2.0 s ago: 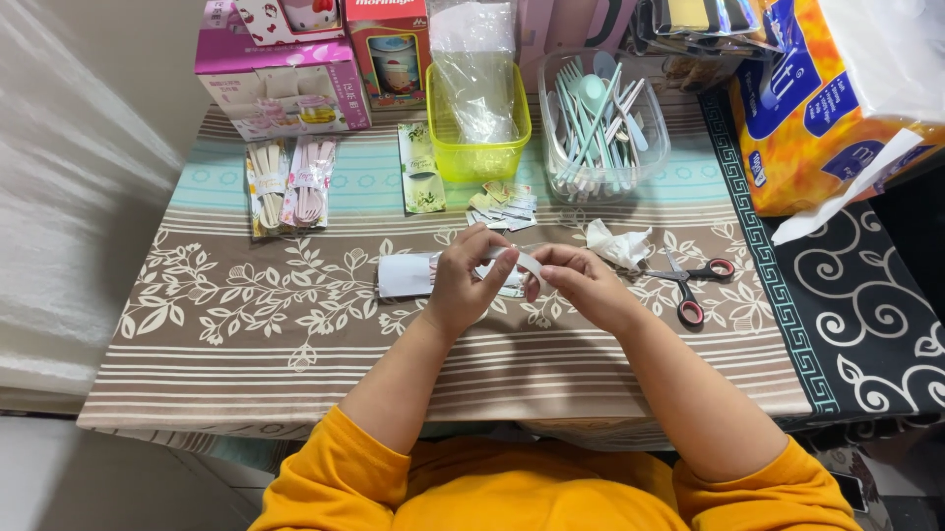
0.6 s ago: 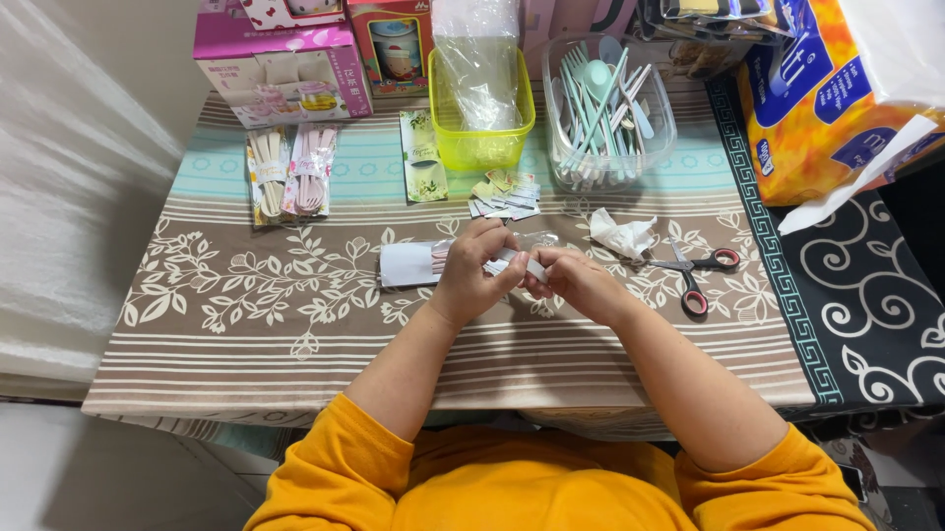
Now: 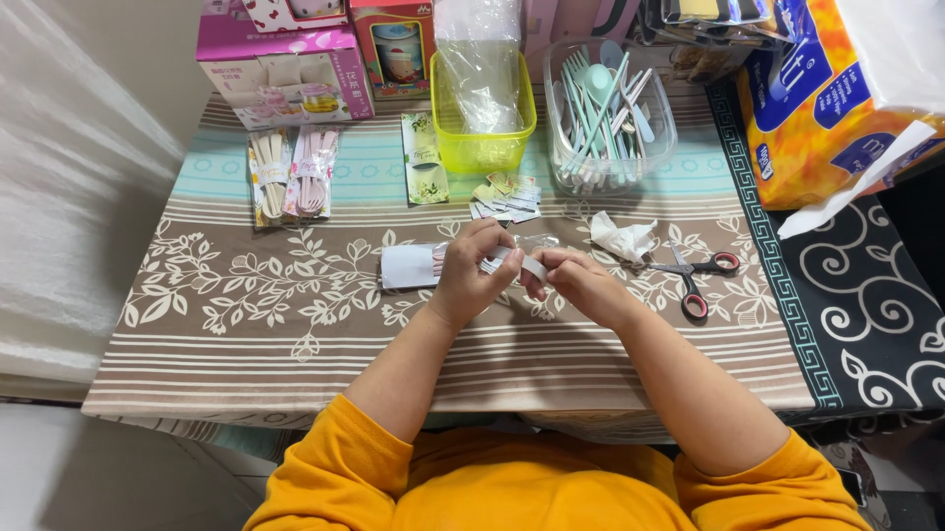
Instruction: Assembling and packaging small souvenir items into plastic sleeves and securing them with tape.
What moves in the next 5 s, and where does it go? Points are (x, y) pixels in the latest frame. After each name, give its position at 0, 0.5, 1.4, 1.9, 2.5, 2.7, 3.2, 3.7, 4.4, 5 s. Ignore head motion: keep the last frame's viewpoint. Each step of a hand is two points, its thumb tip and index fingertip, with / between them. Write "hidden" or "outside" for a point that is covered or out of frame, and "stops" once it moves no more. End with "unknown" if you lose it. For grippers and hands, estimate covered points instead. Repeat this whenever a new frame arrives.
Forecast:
roll of clear tape: (530, 260) (546, 229) (533, 249) (547, 276) (541, 282) (545, 285) (557, 285) (553, 283) (552, 284) (548, 292)
black and red scissors: (687, 271) (687, 271) (687, 271) (687, 271) (679, 308) (662, 309) (585, 284) (588, 272) (624, 279) (613, 273)
left hand: (522, 248)/(513, 254) (526, 244)/(526, 236) (513, 238)/(516, 233) (515, 240)/(515, 236) (523, 245)/(520, 243) (526, 251)/(525, 249) (556, 253)/(552, 250) (554, 248)/(557, 248) (551, 251)/(550, 244) (566, 260)/(563, 256)
right hand: (545, 276)/(523, 283) (530, 260)/(526, 240) (530, 269)/(531, 249) (573, 251)/(581, 234) (694, 329)/(697, 313) (676, 326)/(682, 318) (554, 319)/(578, 281) (548, 292)/(577, 270) (634, 313)/(662, 290) (622, 313)/(651, 271)

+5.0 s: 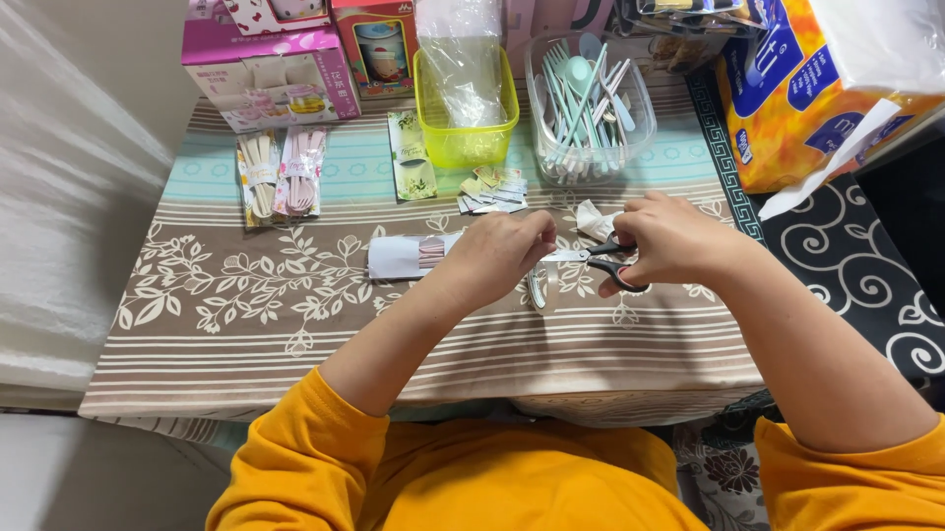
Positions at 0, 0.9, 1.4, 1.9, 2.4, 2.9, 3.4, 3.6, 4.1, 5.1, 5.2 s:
roll of clear tape: (534, 280) (573, 272) stops
black and red scissors: (594, 257) (631, 255) (620, 243) stops
pink cutlery set in plastic sleeve: (439, 255) (439, 255) (437, 256) (439, 229) (502, 209) (493, 198) (483, 192) stops
left hand: (548, 245)/(544, 241) (503, 225)/(514, 233) (500, 244)/(497, 208) (482, 209)/(478, 196) (486, 148)/(482, 130) (461, 121)/(462, 111) (456, 101)/(457, 98) (449, 90)/(451, 78) (473, 150)/(477, 136) (468, 147)/(475, 139) (463, 153)/(473, 143)
right hand: (605, 296)/(632, 254) (638, 258)/(640, 232) (546, 215)/(547, 214) (551, 204)/(571, 166) (523, 158)/(539, 97) (520, 157)/(521, 91) (510, 166)/(509, 93) (519, 159)/(519, 88) (523, 144)/(532, 81) (525, 155)/(532, 73) (530, 153)/(535, 74)

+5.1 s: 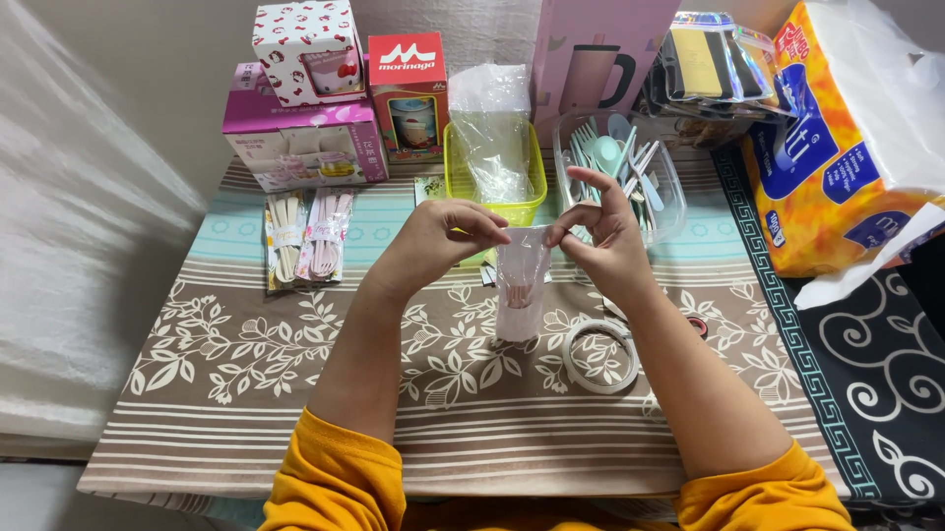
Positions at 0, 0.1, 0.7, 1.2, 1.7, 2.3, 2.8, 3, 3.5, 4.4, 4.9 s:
pink cutlery set in plastic sleeve: (520, 286) (518, 285) (515, 281) (509, 284) (527, 281) (507, 338) (512, 339) stops
left hand: (500, 240)/(509, 233) (495, 244)/(505, 235) (503, 258)/(508, 212) (504, 248)/(500, 201) (503, 256)/(511, 244) (472, 351)/(473, 334) (488, 359)/(484, 337) (490, 360)/(485, 337) (491, 359)/(491, 337) stops
right hand: (558, 246)/(569, 170) (563, 245)/(571, 171) (529, 265)/(540, 196) (529, 265)/(536, 198) (533, 248)/(547, 188) (478, 324)/(463, 274) (529, 336)/(515, 338) (526, 339)/(511, 344) (520, 341)/(511, 345) (527, 347)/(521, 326) (539, 359)/(512, 335)

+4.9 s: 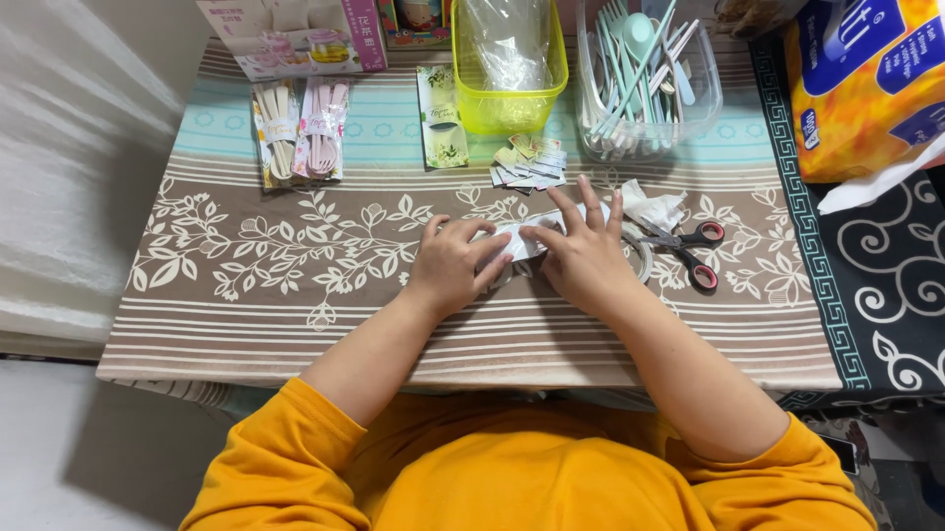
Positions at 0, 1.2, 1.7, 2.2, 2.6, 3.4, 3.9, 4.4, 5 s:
pink cutlery set in plastic sleeve: (532, 236) (502, 206) (494, 217) (471, 232) (456, 223) (519, 206) (514, 225) (346, 93) (329, 147)
left hand: (506, 255)/(506, 241) (485, 220)/(472, 219) (473, 206)/(468, 215) (473, 204)/(467, 200) (447, 187)/(445, 185) (450, 202)/(455, 186) (495, 266)/(494, 233) (371, 148)/(348, 134) (307, 130)/(245, 89)
right hand: (554, 259)/(527, 234) (539, 226)/(531, 201) (527, 245)/(517, 215) (510, 265)/(500, 236) (498, 287)/(496, 229) (605, 187)/(611, 167) (559, 202)/(573, 174) (546, 213)/(559, 174) (541, 217)/(547, 180)

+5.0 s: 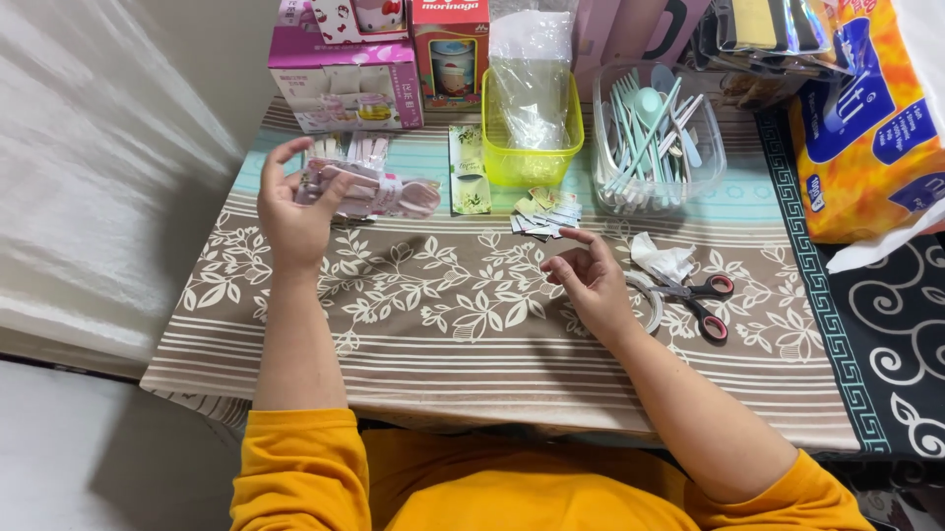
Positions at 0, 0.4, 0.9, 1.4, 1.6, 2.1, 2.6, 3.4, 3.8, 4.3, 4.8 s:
pink cutlery set in plastic sleeve: (371, 192) (395, 199) (356, 139) (350, 175) stops
empty clear plastic sleeve: hidden hidden hidden hidden hidden hidden hidden (545, 30) (538, 190) (490, 287) (499, 302)
green floral thank-you card: (470, 170) (470, 170) (470, 170) (470, 170) (470, 170) (470, 170) (470, 170) (470, 170) (470, 170) (470, 170) (459, 151)
left hand: (354, 177)/(308, 143) (407, 180)/(344, 132) (372, 183)/(349, 159) (370, 203)/(324, 166) (365, 200)/(346, 182) (386, 199)/(348, 166) (522, 131)/(514, 114) (524, 69)/(522, 70) (467, 206)/(465, 211) (461, 221)/(450, 215) (425, 184)/(419, 182)
right hand: (555, 262)/(561, 228) (554, 263)/(559, 231) (551, 266)/(555, 234) (551, 264)/(555, 234) (551, 266)/(555, 235) (535, 286)/(531, 263) (508, 320)/(508, 297) (509, 312)/(509, 288) (549, 267)/(559, 244) (505, 323)/(495, 297) (521, 298)/(517, 260)

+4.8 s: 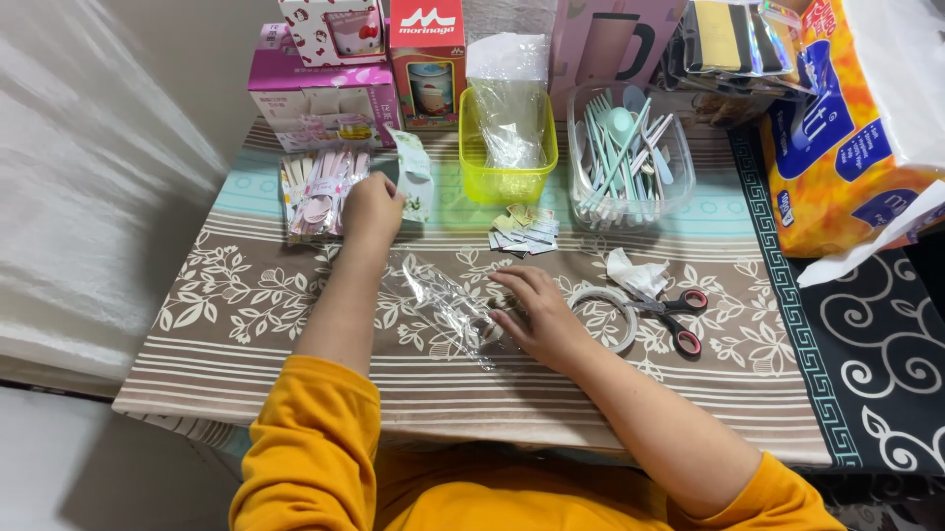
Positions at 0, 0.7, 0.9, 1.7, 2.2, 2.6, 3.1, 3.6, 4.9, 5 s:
empty clear plastic sleeve: (447, 307) (447, 307) (447, 307) (447, 307) (447, 307) (447, 307) (447, 307) (477, 323) (504, 168) (500, 171)
green floral thank-you card: (413, 176) (542, 307) (545, 296) (527, 276) (524, 275) (518, 278) (555, 254) (609, 230) (744, 82) (736, 83)
left hand: (401, 202)/(396, 199) (521, 272)/(519, 246) (524, 260)/(522, 245) (512, 258)/(510, 256) (517, 267)/(513, 253) (515, 267)/(513, 253) (502, 273)/(507, 253) (502, 305)/(492, 298) (529, 163)/(519, 162) (532, 167)/(521, 166)
right hand: (493, 314)/(489, 277) (525, 274)/(532, 266) (528, 263)/(533, 244) (533, 267)/(526, 258) (543, 258)/(534, 257) (531, 265)/(527, 262) (558, 248)/(557, 246) (608, 226)/(608, 226) (723, 101)/(737, 73) (717, 102)/(733, 71)

